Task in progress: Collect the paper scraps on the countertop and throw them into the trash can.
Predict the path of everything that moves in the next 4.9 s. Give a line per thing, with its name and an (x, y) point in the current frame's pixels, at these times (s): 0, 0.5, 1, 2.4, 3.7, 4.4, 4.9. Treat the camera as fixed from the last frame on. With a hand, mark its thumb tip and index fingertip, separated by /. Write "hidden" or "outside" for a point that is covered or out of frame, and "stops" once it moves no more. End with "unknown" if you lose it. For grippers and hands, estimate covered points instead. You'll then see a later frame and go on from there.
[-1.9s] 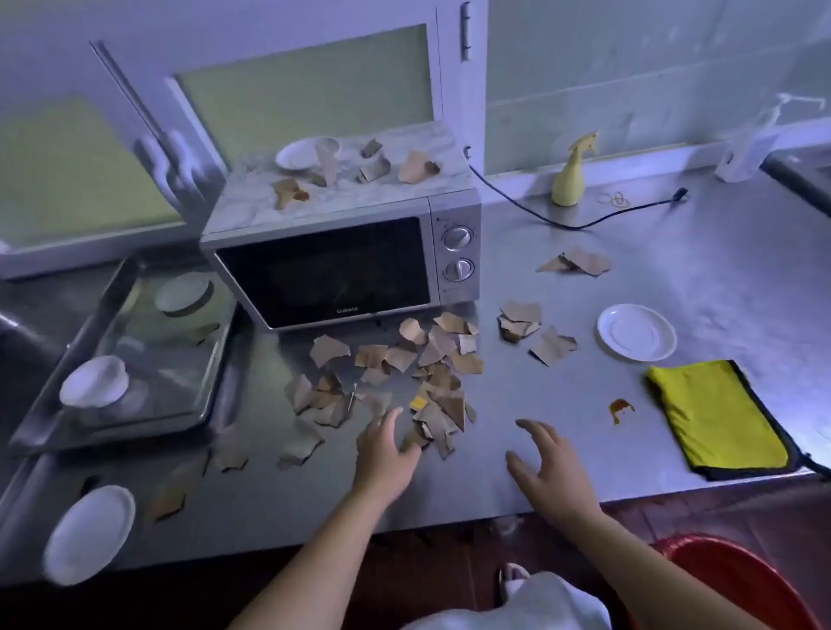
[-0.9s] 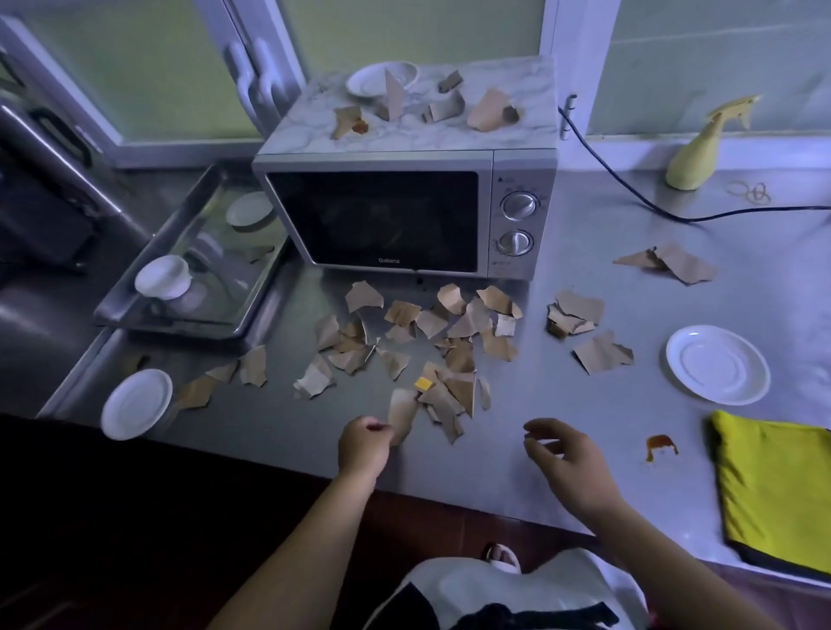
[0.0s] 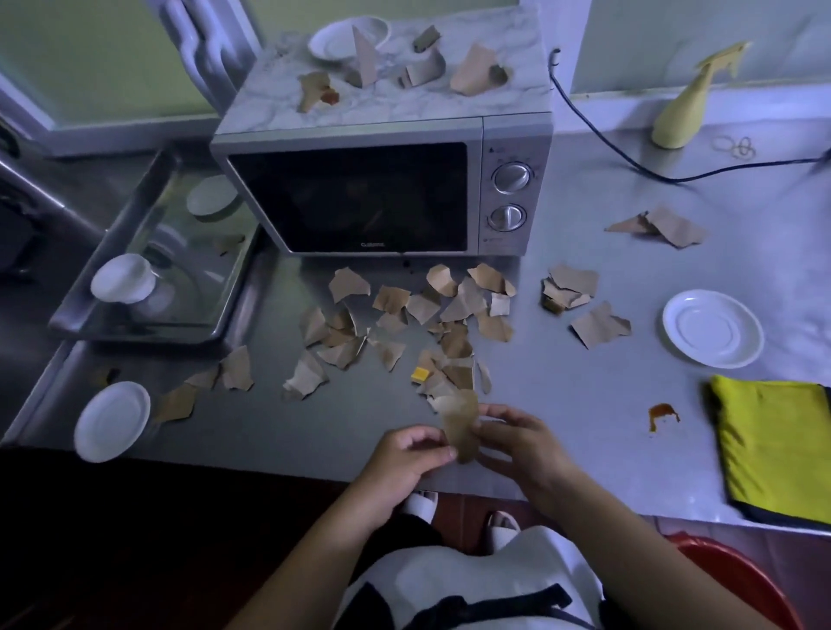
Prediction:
bunch of brown paper scraps: (458, 421) (517, 424) (539, 458) (490, 416) (459, 422) (491, 411) (524, 421)
left hand: (454, 453)/(452, 447) (445, 378)/(453, 369) (466, 374)/(467, 370) (440, 393)/(446, 384) (429, 429)/(429, 422) (438, 417)/(426, 390) (444, 408)/(443, 377)
right hand: (471, 425)/(466, 416) (519, 430)/(522, 424) (540, 466)/(544, 457) (488, 412)/(499, 416) (457, 421)/(455, 418) (484, 410)/(481, 408) (520, 420)/(520, 419)

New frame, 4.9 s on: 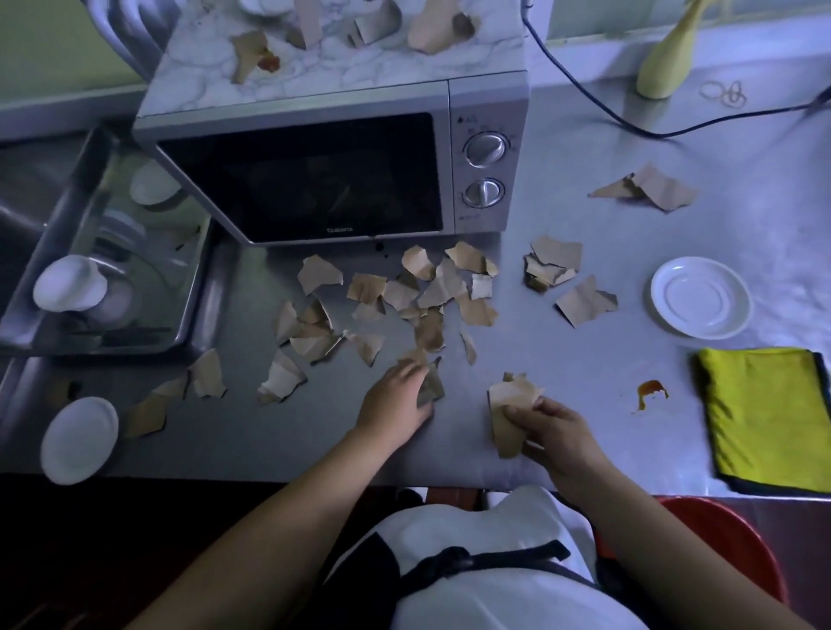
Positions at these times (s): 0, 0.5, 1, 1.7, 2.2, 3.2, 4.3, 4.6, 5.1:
bunch of brown paper scraps: (512, 414) (510, 417) (511, 419) (503, 414) (526, 415) (443, 404) (347, 442) (355, 401) (351, 397)
paper scrap with yellow sticker: (418, 360) (433, 383) (422, 373) (407, 359) (412, 351) hidden hidden hidden hidden
left hand: (429, 402)/(426, 368) (429, 398)/(430, 381) (417, 419)/(428, 398) (399, 359)/(393, 338) (400, 351)/(395, 322) (424, 409)/(417, 390) (340, 445)/(336, 430) (275, 392)/(262, 390) (281, 376)/(274, 375)
right hand: (506, 413)/(507, 412) (505, 414)/(505, 414) (506, 416)/(505, 417) (499, 413)/(498, 412) (522, 413)/(518, 416) (450, 422)/(447, 415) (357, 442)/(356, 436) (361, 393)/(361, 388) (361, 395)/(356, 383)

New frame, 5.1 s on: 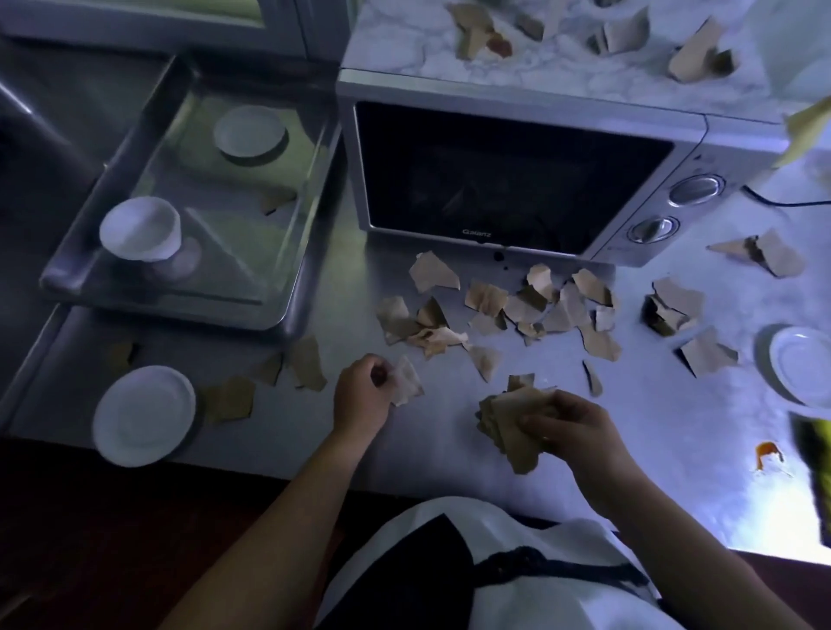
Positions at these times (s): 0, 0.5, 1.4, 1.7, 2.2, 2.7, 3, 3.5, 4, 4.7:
bunch of brown paper scraps: (514, 422) (474, 402) (617, 424) (612, 428) (578, 448) (537, 485) (428, 484) (199, 517) (173, 528) (354, 449)
pale creased paper scrap: (404, 379) (450, 381) hidden hidden hidden hidden hidden hidden hidden hidden
torn brown paper scrap: (438, 340) (438, 340) (447, 337) (525, 364) hidden hidden hidden hidden hidden hidden
squarish brown paper scrap: (230, 399) (230, 399) (230, 399) (230, 399) (230, 399) (230, 399) (230, 399) (230, 399) (241, 423) hidden
left hand: (395, 378)/(392, 377) (438, 390)/(440, 378) (442, 333)/(445, 334) (519, 381)/(523, 371) (556, 456)/(575, 435) (510, 521)/(531, 491) (418, 497)/(407, 479) (184, 532)/(177, 514) (159, 544)/(154, 526) (339, 445)/(341, 426)
right hand: (528, 422)/(520, 407) (492, 405)/(482, 394) (631, 423)/(620, 408) (629, 422)/(615, 415) (588, 444)/(569, 430) (544, 474)/(530, 457) (444, 486)/(449, 475) (237, 424)/(238, 394) (243, 400)/(245, 394) (378, 454)/(378, 448)

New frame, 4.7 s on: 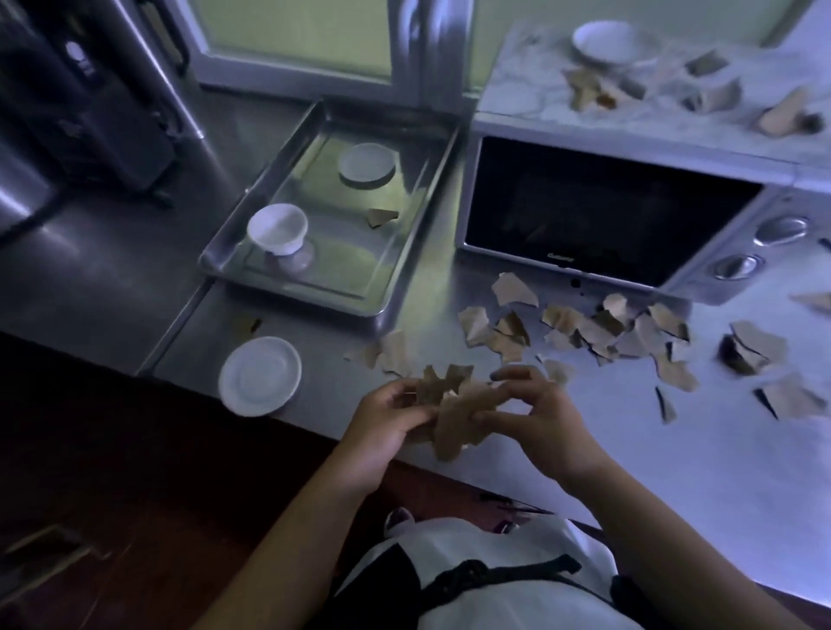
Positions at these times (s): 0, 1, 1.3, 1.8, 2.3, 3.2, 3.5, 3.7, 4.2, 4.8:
bunch of brown paper scraps: (454, 410) (496, 416) (422, 401) (376, 369) (396, 369) (453, 383) (496, 386) (497, 388) (466, 324) (481, 348)
left hand: (440, 407)/(442, 392) (486, 431)/(482, 396) (412, 404)/(416, 359) (273, 316)/(272, 308) (250, 331)/(241, 321) (443, 369)/(455, 341) (488, 377)/(500, 318) (492, 386)/(514, 321) (394, 248)/(395, 242) (385, 214)/(379, 212)
right hand: (477, 417)/(479, 409) (498, 433)/(502, 421) (431, 406)/(424, 395) (389, 374)/(388, 366) (402, 367)/(403, 363) (450, 374)/(459, 373) (511, 364)/(499, 373) (505, 389)/(507, 375) (477, 334)/(477, 327) (482, 363)/(484, 345)

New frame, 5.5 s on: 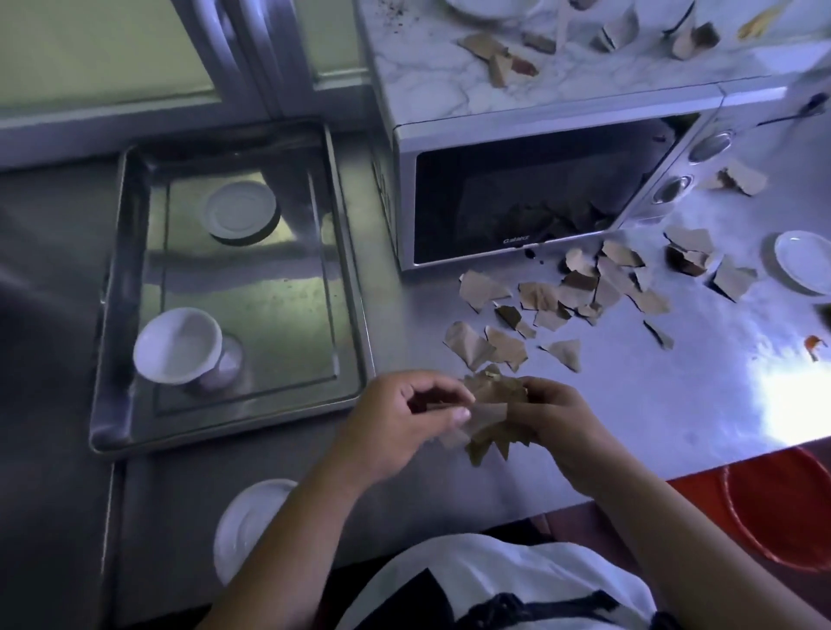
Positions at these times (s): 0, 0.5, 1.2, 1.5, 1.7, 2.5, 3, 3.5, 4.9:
bunch of brown paper scraps: (493, 416) (553, 441) (543, 466) (544, 429) (561, 420) (583, 440) (613, 479) (586, 456) (593, 510)
triangular paper scrap: (373, 437) (373, 437) (373, 437) (373, 437) (371, 434) (568, 450) hidden hidden hidden
oblong tan paper scrap: (402, 415) (402, 415) (402, 415) (402, 415) (402, 415) (402, 415) (402, 415) (402, 415) (565, 492)
left hand: (469, 419)/(472, 402) (535, 438)/(535, 421) (548, 476)/(498, 419) (401, 447)/(391, 451) (380, 432)/(356, 436) (563, 456)/(569, 437) (604, 484)/(580, 434) (523, 437)/(510, 429) (564, 477)/(561, 476)
right hand: (494, 410)/(488, 402) (556, 440)/(535, 428) (550, 466)/(540, 457) (557, 422)/(551, 420) (575, 419)/(567, 413) (586, 431)/(576, 426) (629, 480)/(607, 469) (593, 449)/(591, 448) (590, 511)/(584, 495)

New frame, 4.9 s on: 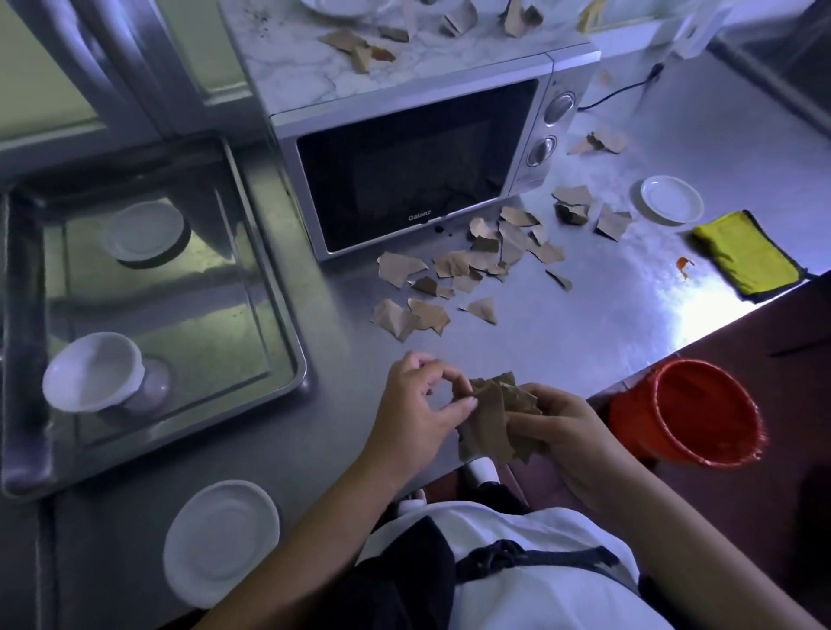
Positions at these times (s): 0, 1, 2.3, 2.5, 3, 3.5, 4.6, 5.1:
bunch of brown paper scraps: (500, 418) (568, 415) (614, 340) (633, 337) (632, 338) (616, 323) (561, 336) (567, 358)
small pale paper scrap: hidden (422, 379) (616, 320) (633, 316) hidden hidden hidden hidden
folded tan paper scrap: (393, 318) (393, 318) (393, 318) (393, 318) (393, 318) (391, 312) (560, 352) (572, 375)
left hand: (473, 397)/(466, 394) (411, 388)/(406, 368) (608, 334)/(615, 326) (613, 332)/(620, 325) (614, 335)/(622, 329) (403, 319)/(387, 293) (548, 334)/(553, 323) (572, 353)/(556, 294)
right hand: (499, 420)/(494, 410) (571, 417)/(574, 403) (609, 340)/(605, 336) (647, 337)/(618, 334) (624, 338)/(623, 335) (618, 324)/(613, 312) (567, 336)/(556, 335) (594, 341)/(566, 353)

